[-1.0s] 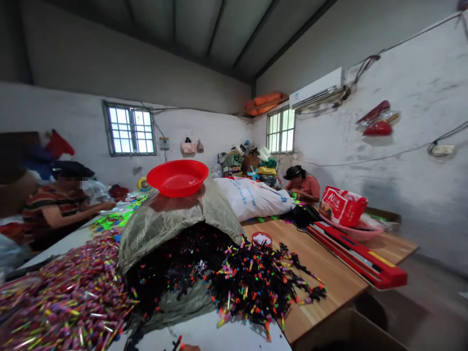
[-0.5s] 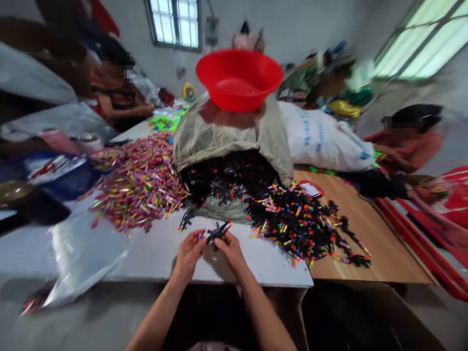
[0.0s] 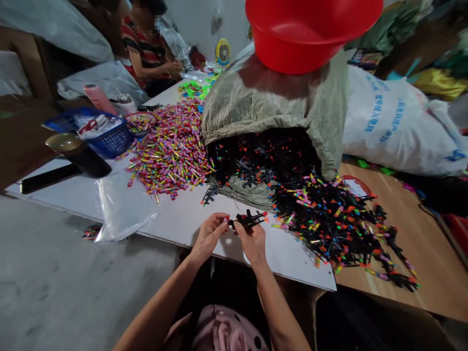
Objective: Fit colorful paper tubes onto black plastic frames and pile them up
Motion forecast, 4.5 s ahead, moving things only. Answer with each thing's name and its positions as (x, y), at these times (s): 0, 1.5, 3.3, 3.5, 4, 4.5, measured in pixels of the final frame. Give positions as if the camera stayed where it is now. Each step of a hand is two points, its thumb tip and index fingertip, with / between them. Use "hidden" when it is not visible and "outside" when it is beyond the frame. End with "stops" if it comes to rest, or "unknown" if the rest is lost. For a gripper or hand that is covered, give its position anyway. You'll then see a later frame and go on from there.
black plastic toy gun frame: (210, 195) (210, 195) (210, 195) (210, 195) (207, 195) (231, 213)
small bunch of colorful paper tubes: hidden hidden hidden hidden (196, 192) (194, 208)
right hand: (236, 221)/(234, 221) (240, 222)/(238, 221) (239, 222)/(238, 222) (238, 222)/(237, 222) (213, 197)/(206, 193) (224, 215)/(224, 216)

